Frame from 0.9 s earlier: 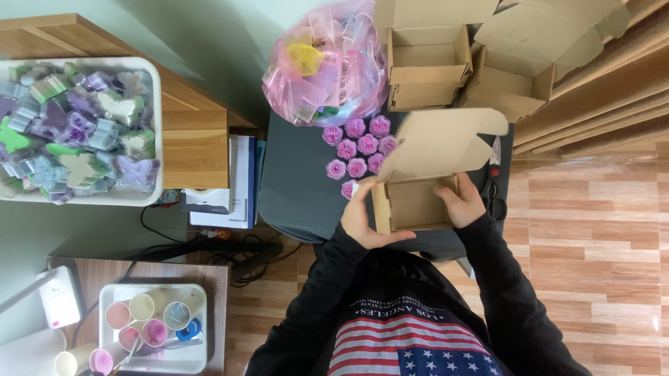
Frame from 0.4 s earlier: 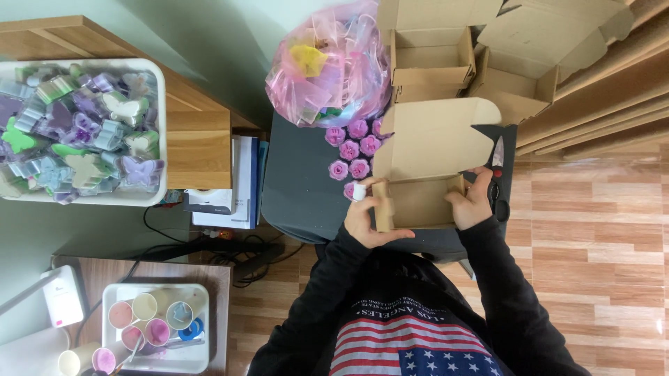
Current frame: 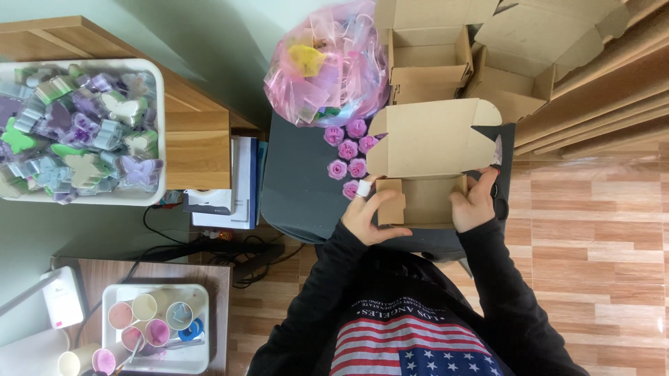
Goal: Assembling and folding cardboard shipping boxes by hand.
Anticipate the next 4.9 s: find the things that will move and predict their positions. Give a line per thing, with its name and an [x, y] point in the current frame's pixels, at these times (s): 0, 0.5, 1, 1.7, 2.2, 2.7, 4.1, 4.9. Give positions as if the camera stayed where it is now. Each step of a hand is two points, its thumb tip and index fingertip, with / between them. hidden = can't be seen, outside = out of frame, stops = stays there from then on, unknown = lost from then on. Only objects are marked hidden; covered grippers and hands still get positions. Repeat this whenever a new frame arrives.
brown cardboard mailer box: [423, 184] [419, 180] [404, 184] [400, 185] [405, 183] [415, 178] [416, 183] [484, 129]
left hand: [411, 237]/[395, 193] [395, 197]/[378, 172] [384, 191]/[371, 186] [374, 192]/[360, 172] [375, 192]/[358, 164] [406, 232]/[385, 169] [410, 227]/[387, 171] [472, 187]/[444, 108]
right hand: [455, 196]/[474, 167] [454, 191]/[470, 166] [437, 196]/[449, 166] [433, 200]/[437, 172] [429, 200]/[438, 169] [451, 186]/[438, 165] [461, 197]/[469, 165] [515, 156]/[523, 161]

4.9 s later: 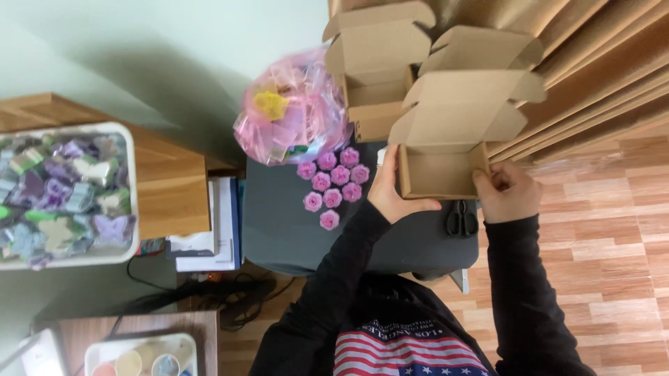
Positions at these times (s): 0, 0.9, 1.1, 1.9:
brown cardboard mailer box: [445, 150] [482, 92] [491, 76] [473, 83]
left hand: [440, 208]/[405, 136] [470, 139]/[429, 75] [472, 116]/[447, 73] [459, 119]/[440, 93]
right hand: [478, 172]/[487, 175] [489, 138]/[501, 100] [501, 121]/[510, 96] [489, 108]/[502, 86]

